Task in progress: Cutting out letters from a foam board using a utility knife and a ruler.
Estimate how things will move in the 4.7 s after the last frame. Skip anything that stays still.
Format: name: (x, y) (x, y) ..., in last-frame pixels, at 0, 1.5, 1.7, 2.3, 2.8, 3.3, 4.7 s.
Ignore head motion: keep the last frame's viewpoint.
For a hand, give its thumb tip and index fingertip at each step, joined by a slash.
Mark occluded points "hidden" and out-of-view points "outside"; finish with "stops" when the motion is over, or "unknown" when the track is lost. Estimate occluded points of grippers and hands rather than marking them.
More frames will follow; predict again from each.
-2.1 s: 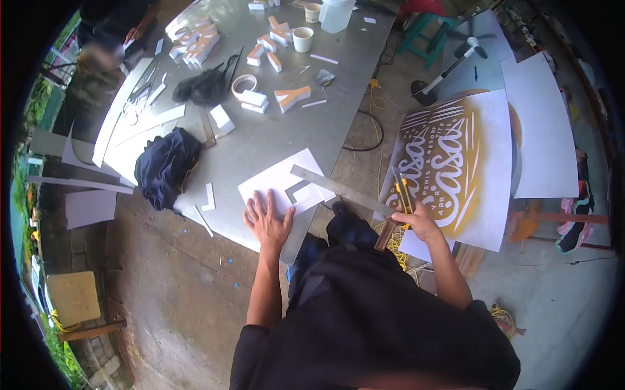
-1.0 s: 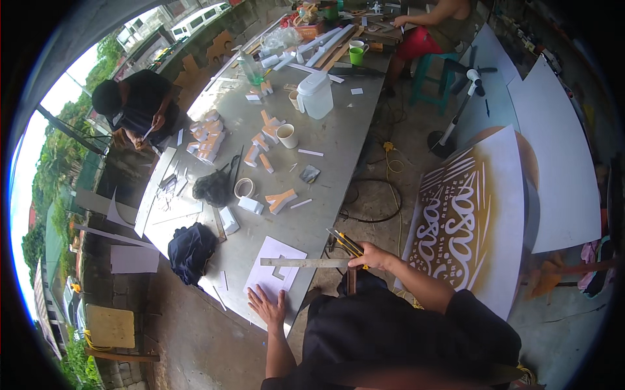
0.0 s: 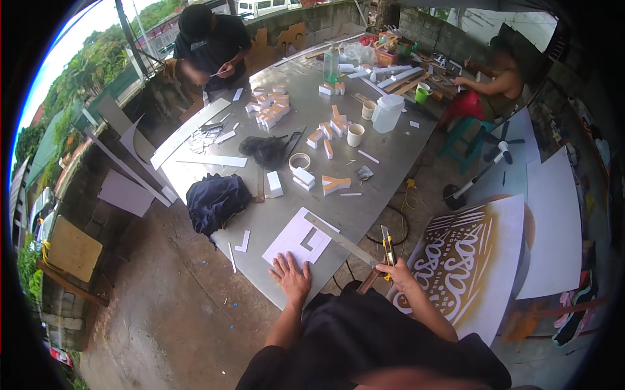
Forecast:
metal try square ruler: (347, 244) (334, 269) (324, 286) (322, 281) (323, 279) (326, 279) (329, 277)
yellow and black utility knife: (389, 251) (386, 262) (383, 278) (384, 282) (381, 281) (384, 279) (389, 276)
right hand: (376, 266)/(382, 261) (375, 280)/(381, 275) (370, 297)/(374, 288) (370, 300)/(375, 292) (369, 298)/(373, 291) (372, 298)/(377, 289) (376, 299)/(381, 288)

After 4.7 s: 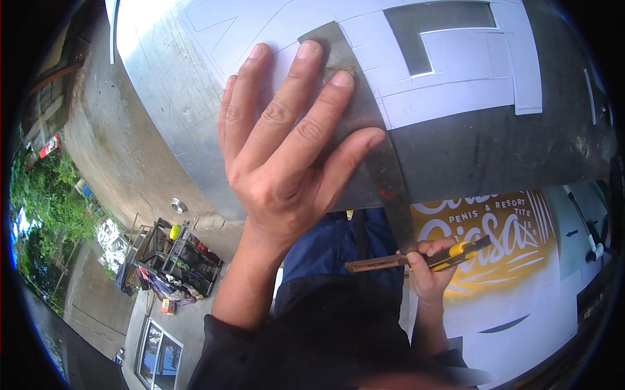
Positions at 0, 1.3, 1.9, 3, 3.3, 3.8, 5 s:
yellow and black utility knife: (457, 253) (458, 262) (462, 258) (458, 254) (458, 252) (460, 237) (397, 139)
right hand: (408, 255)/(431, 249) (407, 260)/(432, 253) (410, 257)/(435, 251) (409, 254)/(433, 247) (409, 253)/(432, 247) (422, 243)/(435, 239) (418, 212)/(400, 147)

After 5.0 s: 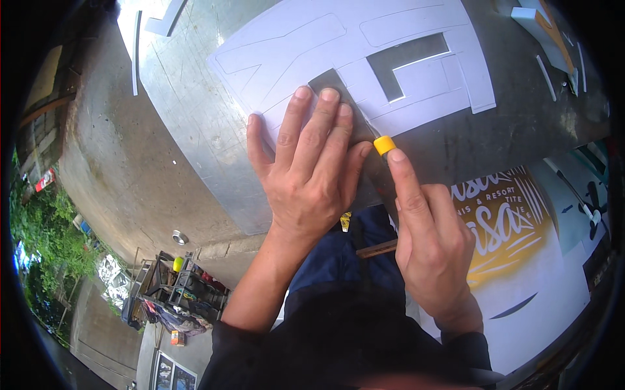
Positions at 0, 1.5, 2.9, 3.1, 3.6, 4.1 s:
yellow and black utility knife: (386, 149) (386, 156) hidden (383, 141) (377, 137) (389, 156)
right hand: (410, 204)/(389, 155) (412, 222)/(396, 164) unknown

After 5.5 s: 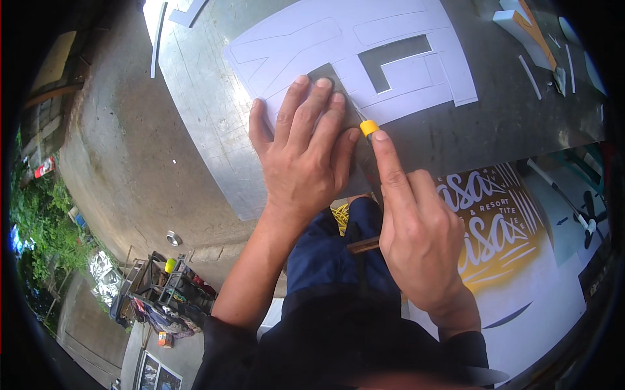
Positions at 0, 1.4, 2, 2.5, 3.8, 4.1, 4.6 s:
yellow and black utility knife: (370, 131) (368, 129) (365, 127) (376, 144) (363, 125) (373, 142) (443, 189)
right hand: (396, 195)/(379, 137) (392, 188)/(375, 137) (388, 197)/(376, 129) (394, 213)/(385, 146) (392, 195)/(374, 128) (392, 207)/(384, 146) (434, 220)/(466, 169)

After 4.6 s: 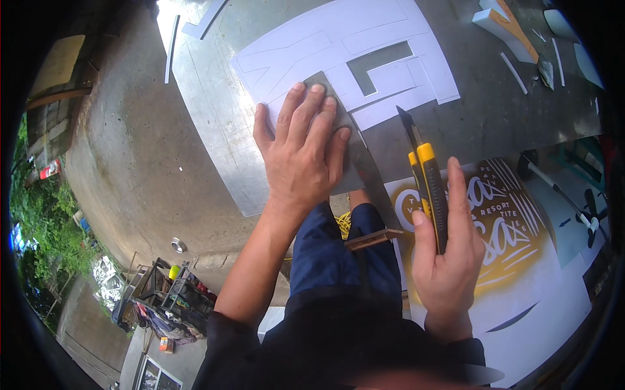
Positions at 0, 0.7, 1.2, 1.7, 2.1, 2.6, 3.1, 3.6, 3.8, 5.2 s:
white foam board with traced letters: (342, 68) (342, 68) (342, 66) (348, 59) (345, 67) (302, 102) (283, 111) (275, 98) stops
metal try square ruler: (361, 161) (361, 165) (462, 172) (471, 188) (475, 202) (425, 196) (391, 193) (356, 177) (349, 178) (356, 168)
yellow and black utility knife: (428, 180) (402, 185) (492, 221) (495, 236) (496, 248) (460, 239) (436, 229) (407, 204) (405, 209) (423, 209)
left hand: (341, 130)/(333, 102) (334, 122)/(334, 92) (311, 119)/(280, 88) (373, 113)/(351, 56) (336, 107)/(302, 47) (325, 172)/(268, 123) (322, 162)/(284, 124) (331, 142)/(296, 101) (331, 152)/(290, 113) (341, 141)/(316, 103)
right hand: (422, 210)/(448, 160) (387, 203)/(400, 192) (459, 227)/(475, 211) (467, 242)/(481, 229) (473, 251)/(483, 244) (439, 248)/(450, 240) (420, 240)/(430, 231) (394, 219)/(405, 207) (391, 222)/(402, 211) (397, 220)/(410, 208)

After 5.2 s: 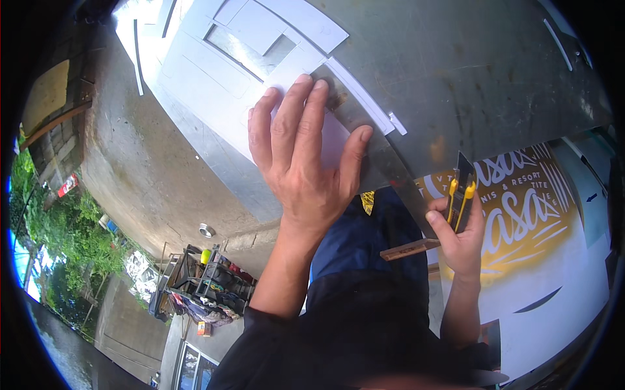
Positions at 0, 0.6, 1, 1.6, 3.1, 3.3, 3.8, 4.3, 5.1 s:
white foam board with traced letters: (269, 83) (269, 83) (269, 83) (269, 83) (269, 83) (269, 83) (269, 83) (269, 83) (267, 109)
metal try square ruler: (383, 156) (392, 153) (392, 154) (387, 152) (384, 154) (387, 153) (389, 152) (386, 147) (393, 165)
yellow and black utility knife: (461, 198) (453, 191) (454, 193) (448, 188) (447, 182) (449, 181) (447, 182) (450, 181) (455, 180)
left hand: (361, 126)/(323, 83) (364, 126)/(330, 83) (369, 130)/(332, 85) (365, 128)/(330, 85) (376, 136)/(329, 85) (377, 137)/(328, 86) (378, 138)/(326, 87) (381, 139)/(326, 86) (379, 148)/(323, 105)
right hand: (431, 210)/(446, 197) (425, 203)/(441, 191) (425, 201)/(441, 191) (421, 199)/(436, 187) stops

